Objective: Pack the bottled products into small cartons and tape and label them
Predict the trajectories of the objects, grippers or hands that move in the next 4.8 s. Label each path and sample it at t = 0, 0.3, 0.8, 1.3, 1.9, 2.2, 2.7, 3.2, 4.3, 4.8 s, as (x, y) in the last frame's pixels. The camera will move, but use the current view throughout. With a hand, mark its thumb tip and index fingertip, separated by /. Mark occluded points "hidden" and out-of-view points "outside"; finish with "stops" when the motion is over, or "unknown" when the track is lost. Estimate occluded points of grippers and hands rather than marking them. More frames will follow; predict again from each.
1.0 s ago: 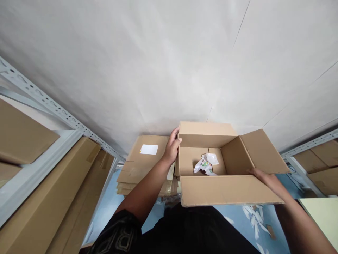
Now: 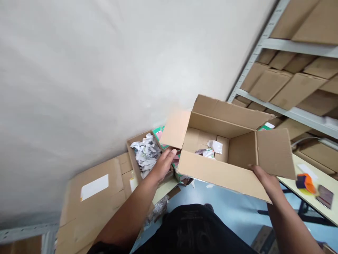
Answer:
brown cardboard carton: (221, 148) (258, 160) (286, 159) (275, 143) (280, 140) stops
crumpled printed packing paper: (210, 150) (238, 163) (263, 166) (260, 155) stops
green and pink product box: (267, 127) (267, 127) (267, 127) (267, 127) (267, 127) (267, 124) (260, 127) (275, 112) (273, 141) (273, 140)
left hand: (175, 151)/(180, 147) (230, 153)/(226, 159) (263, 145)/(258, 149) (260, 134)/(256, 136) (261, 114)/(259, 115) (278, 120)/(274, 119) (270, 124)/(268, 121) (279, 106)/(273, 103) (273, 136)/(274, 135) (252, 130)/(247, 129)
right hand: (249, 165)/(250, 169) (293, 181)/(288, 183) (315, 179)/(309, 179) (295, 157)/(294, 161) (321, 169)/(311, 169) (334, 173)/(325, 176) (330, 184)/(323, 188) (324, 155)/(317, 158) (288, 144)/(286, 146) (304, 158)/(296, 162)

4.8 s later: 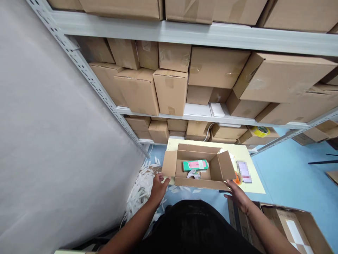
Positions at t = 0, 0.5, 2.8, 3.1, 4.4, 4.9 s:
brown cardboard carton: (198, 167) (199, 168) outside outside hidden hidden
crumpled printed packing paper: (194, 174) (194, 174) outside outside hidden hidden
green and pink product box: (195, 165) (198, 165) outside outside hidden hidden
left hand: (168, 176)/(163, 175) (176, 175)/(171, 178) unknown
right hand: (227, 179)/(223, 182) (218, 176)/(217, 177) outside outside unknown

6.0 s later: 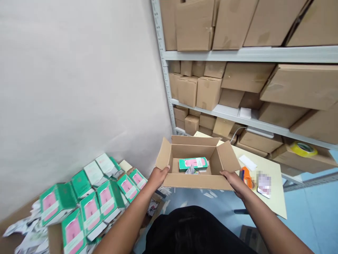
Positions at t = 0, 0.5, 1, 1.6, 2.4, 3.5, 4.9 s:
brown cardboard carton: (195, 164) (214, 150) (215, 143) (217, 143) (217, 142) (218, 146) (214, 144)
green and pink product box: (193, 164) (212, 151) (214, 143) (218, 140) (218, 140) hidden hidden
crumpled white paper sheet: (191, 170) (209, 158) (211, 149) (214, 149) hidden hidden hidden
orange and blue tape dispenser: (246, 177) (246, 177) (246, 177) (246, 177) (246, 177) (245, 175) (216, 142)
left hand: (169, 166)/(170, 163) (194, 148)/(195, 147) (200, 140)/(200, 141) (200, 141)/(201, 145) (203, 133)/(203, 134) (206, 145)/(210, 144) (207, 132)/(209, 138)
right hand: (221, 171)/(218, 170) (232, 165)/(231, 169) (231, 156)/(231, 160) (226, 167)/(227, 157) (232, 157)/(236, 156) (241, 177)/(242, 181) (218, 136)/(223, 144)

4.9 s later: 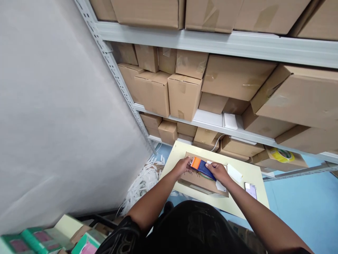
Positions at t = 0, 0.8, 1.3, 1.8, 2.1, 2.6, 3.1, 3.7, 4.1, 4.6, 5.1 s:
brown cardboard carton: (202, 178) (202, 178) (202, 178) (202, 178) (202, 178) (202, 178) (201, 176) (203, 173) (208, 171) stops
orange and blue tape dispenser: (203, 168) (204, 165) (204, 167) (202, 166) (208, 168) (200, 168) (200, 167) (210, 167) (248, 179) (245, 187) (239, 203)
left hand: (191, 157)/(194, 163) (183, 153)/(184, 159) (195, 157)/(194, 163) (192, 158)/(191, 162) (181, 156)/(180, 160) (177, 160)/(177, 164) (181, 164)/(180, 160) (189, 170)/(190, 158) stops
right hand: (205, 164)/(212, 172) (205, 160)/(213, 169) (206, 162)/(214, 170) (203, 160)/(213, 168) (208, 162)/(217, 170) (200, 162)/(208, 170) (200, 160)/(206, 169) (209, 161)/(216, 169) (246, 172)/(256, 185) (239, 178)/(247, 188) (241, 192)/(242, 203)

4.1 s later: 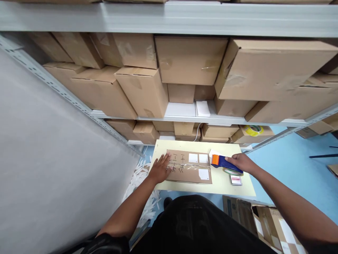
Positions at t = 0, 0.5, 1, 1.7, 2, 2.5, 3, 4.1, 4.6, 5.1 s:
brown cardboard carton: (189, 167) (191, 166) (189, 167) (188, 166) (188, 166) (189, 160) (191, 160) (191, 160) (194, 161) hidden
orange and blue tape dispenser: (226, 164) (227, 170) (224, 186) (219, 172) (220, 173) (220, 173) (218, 171) (231, 199) (244, 213) (221, 204)
left hand: (171, 168)/(171, 156) (172, 167)/(172, 155) (171, 168)/(171, 155) (160, 167)/(167, 168) (161, 171)/(167, 170) (169, 167)/(171, 161) (169, 172)/(171, 172) (226, 184)/(219, 187) (219, 171)/(216, 175) unknown
right hand: (225, 157)/(235, 166) (221, 162)/(230, 169) (225, 174)/(227, 184) (215, 186)/(213, 174) (206, 182)/(205, 180) (209, 165)/(207, 167) (216, 176)/(217, 177) (230, 199)/(230, 209) (244, 208)/(245, 218) (222, 195)/(217, 204)

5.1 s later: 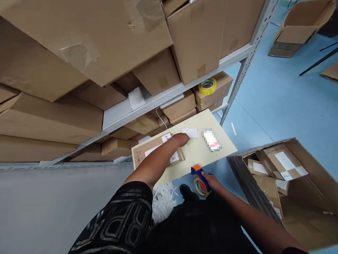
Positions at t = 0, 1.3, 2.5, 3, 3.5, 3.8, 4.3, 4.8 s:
brown cardboard carton: hidden (151, 156) (158, 159) (160, 160) (161, 159) (161, 161) (155, 159) (159, 160)
orange and blue tape dispenser: (201, 180) (191, 177) (185, 178) (181, 156) (188, 196) (188, 173) (184, 156) (185, 172)
right hand: (201, 171)/(200, 181) (192, 169)/(191, 178) (189, 170)/(183, 175) (183, 148)/(180, 153) (191, 184)/(186, 193) (192, 165)/(185, 170) (185, 148)/(183, 154) (189, 164)/(182, 169)

